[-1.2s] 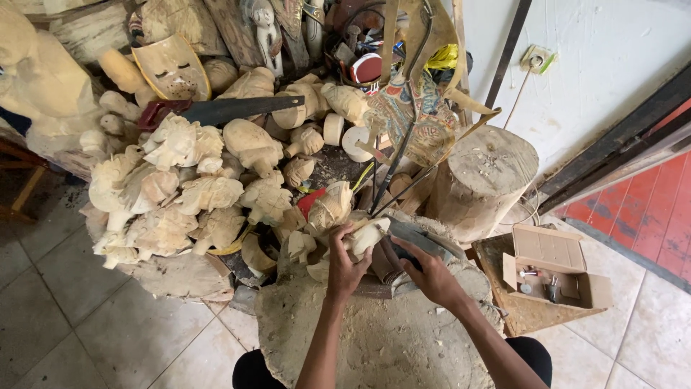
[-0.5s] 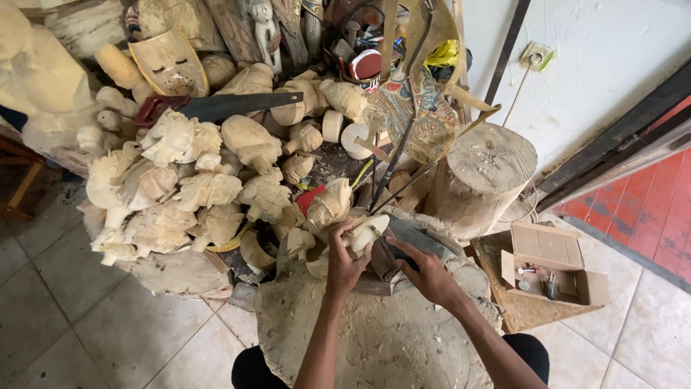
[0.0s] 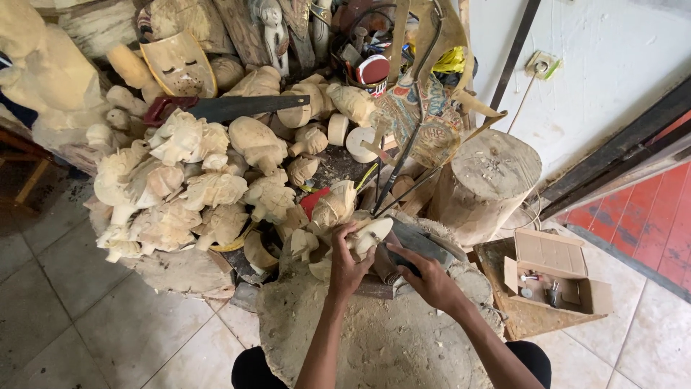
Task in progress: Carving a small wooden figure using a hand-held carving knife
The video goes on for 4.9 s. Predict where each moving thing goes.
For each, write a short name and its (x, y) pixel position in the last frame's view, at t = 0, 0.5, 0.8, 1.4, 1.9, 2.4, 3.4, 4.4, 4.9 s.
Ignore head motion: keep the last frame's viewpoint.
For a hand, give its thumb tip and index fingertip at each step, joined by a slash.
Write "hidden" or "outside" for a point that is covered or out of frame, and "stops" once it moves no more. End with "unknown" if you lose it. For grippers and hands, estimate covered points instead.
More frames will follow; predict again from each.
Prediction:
dark-handled carving knife: (398, 258) (396, 262) (396, 259) (392, 267) (397, 261) (399, 259) (400, 254) (406, 244) (407, 243)
right hand: (401, 270)/(390, 247) (398, 274)/(385, 256) (400, 271)/(385, 249) (395, 273)/(378, 254) (398, 272)/(385, 251) (402, 272)/(390, 251) (399, 269)/(389, 245) (407, 261)/(399, 239) (408, 257)/(399, 234)

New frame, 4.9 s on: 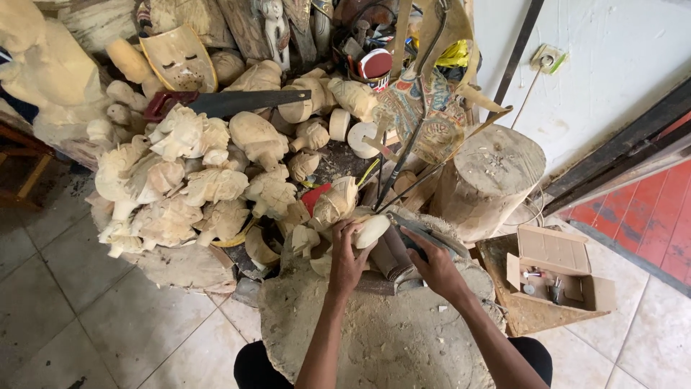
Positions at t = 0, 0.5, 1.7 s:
dark-handled carving knife: (409, 240) (409, 241) (393, 266)
right hand: (410, 254)/(401, 231) (413, 260)/(403, 238) (390, 274)/(382, 249)

